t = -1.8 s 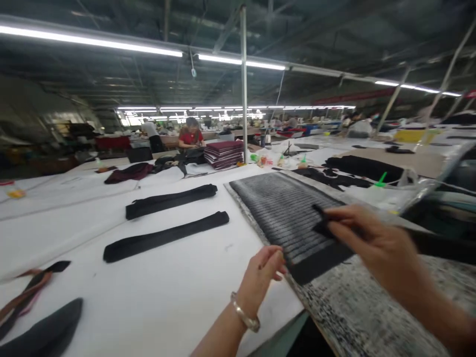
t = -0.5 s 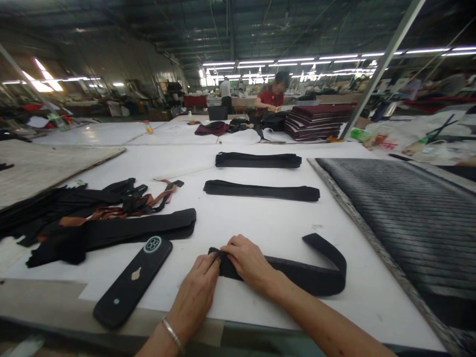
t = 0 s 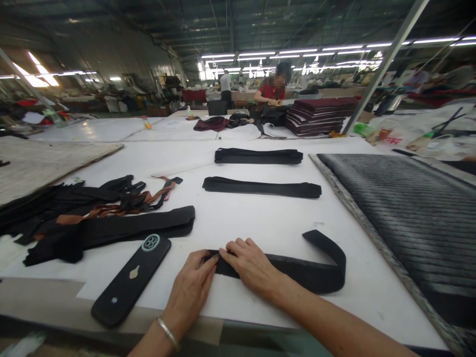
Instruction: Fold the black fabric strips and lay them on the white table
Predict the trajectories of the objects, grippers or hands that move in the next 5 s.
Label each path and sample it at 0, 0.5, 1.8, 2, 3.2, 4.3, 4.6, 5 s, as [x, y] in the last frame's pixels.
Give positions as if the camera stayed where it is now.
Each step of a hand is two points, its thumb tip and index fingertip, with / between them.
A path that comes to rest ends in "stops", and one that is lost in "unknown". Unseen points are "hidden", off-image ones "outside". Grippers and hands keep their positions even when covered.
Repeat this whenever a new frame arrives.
black fabric strip: [295, 272] [292, 264] [284, 271] [287, 269] [282, 274] [312, 284] [326, 287] [344, 289]
left hand: [211, 268]/[218, 258] [212, 258]/[229, 251] [228, 263]/[249, 259] [228, 262]/[255, 257] [252, 267]/[269, 264] [298, 277]/[321, 273] [317, 283]/[330, 281] [334, 287]/[346, 286]
right hand: [231, 259]/[221, 254] [241, 255]/[238, 256] [295, 266]/[283, 263] [287, 264]/[280, 263] [324, 276]/[310, 271] [366, 292]/[347, 281] [381, 295]/[360, 284] [393, 297]/[373, 287]

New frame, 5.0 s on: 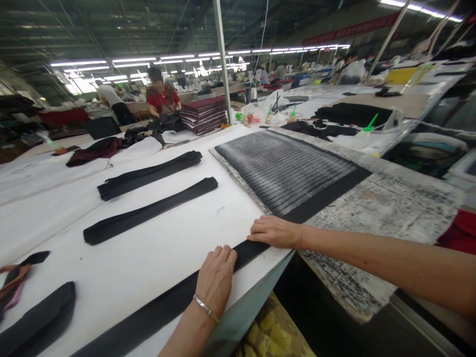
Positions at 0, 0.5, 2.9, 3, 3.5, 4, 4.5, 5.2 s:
black fabric strip: [233, 258] [238, 256] [204, 283] [197, 290] [170, 229] [163, 204] stops
left hand: [224, 262]/[235, 253] [226, 262]/[240, 245] outside/[114, 334] outside/[114, 331] [80, 270]/[98, 260] [141, 209]/[144, 196] [173, 208]/[178, 201] [285, 217]/[294, 213]

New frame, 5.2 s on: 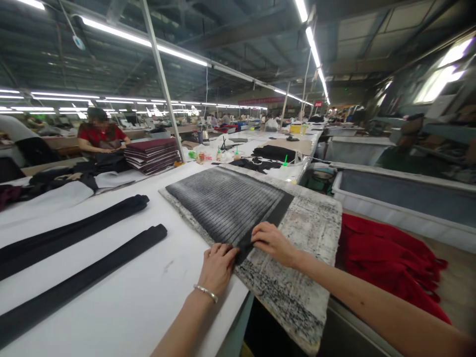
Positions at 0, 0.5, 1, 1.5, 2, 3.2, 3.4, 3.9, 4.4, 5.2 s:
black fabric strip: [269, 221] [279, 221] [166, 338] outside outside outside outside outside outside outside
left hand: [233, 257]/[241, 250] [214, 256]/[224, 252] outside outside outside outside outside outside outside outside
right hand: [257, 241]/[256, 241] [241, 251]/[233, 239] outside outside outside outside outside outside outside [172, 324]/[163, 331]

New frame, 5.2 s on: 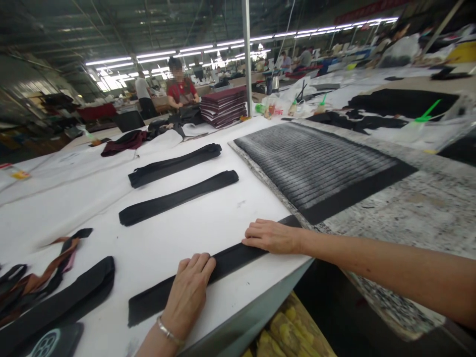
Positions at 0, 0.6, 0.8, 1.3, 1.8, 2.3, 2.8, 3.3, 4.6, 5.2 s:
black fabric strip: [229, 260] [240, 253] [241, 252] [238, 255] [232, 259] [240, 255] [234, 256] [224, 254] [189, 193] [189, 193]
black fabric strip: [366, 188] [366, 188] [366, 188] [366, 188] [366, 188] [366, 188] [366, 188] [366, 188] [366, 188] [383, 190]
left hand: [197, 273]/[217, 260] [221, 262]/[241, 246] [227, 261]/[241, 250] [223, 268]/[236, 247] [214, 289]/[212, 264] [206, 281]/[208, 261] [179, 295]/[179, 272] [156, 269]/[162, 266] [247, 205]/[246, 197] [318, 203]/[319, 204]
right hand: [253, 244]/[245, 245] [276, 235]/[266, 234] [282, 233]/[272, 231] [290, 231]/[280, 229] [293, 228]/[280, 227] [286, 229]/[264, 225] [263, 252]/[251, 241] [262, 227]/[261, 226] [330, 210]/[320, 199] [381, 200]/[371, 189]

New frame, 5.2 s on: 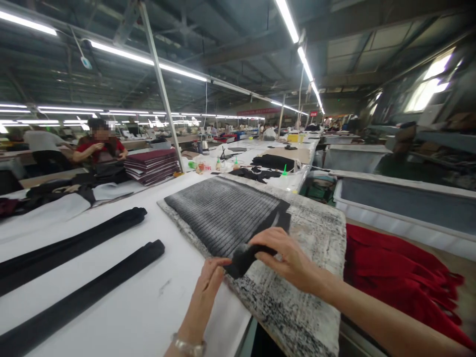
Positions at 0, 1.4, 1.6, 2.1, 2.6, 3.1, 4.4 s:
black fabric strip: [269, 236] outside outside outside outside outside outside
left hand: [224, 269]/[231, 265] outside outside outside outside outside outside
right hand: [257, 256]/[251, 248] outside outside outside outside outside outside

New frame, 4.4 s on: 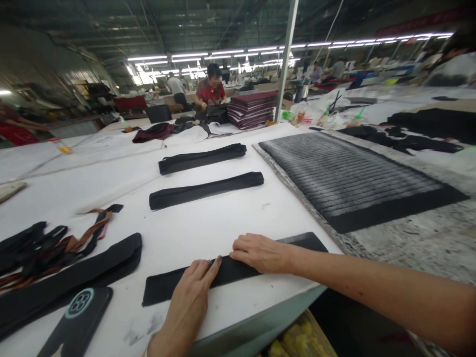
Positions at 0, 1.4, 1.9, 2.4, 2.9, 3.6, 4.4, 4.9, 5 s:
black fabric strip: [238, 266] [220, 267] [237, 263] [254, 259] [264, 262] [255, 267] [247, 272] [233, 219] [214, 193]
left hand: [203, 277]/[219, 258] [251, 260]/[246, 262] unknown

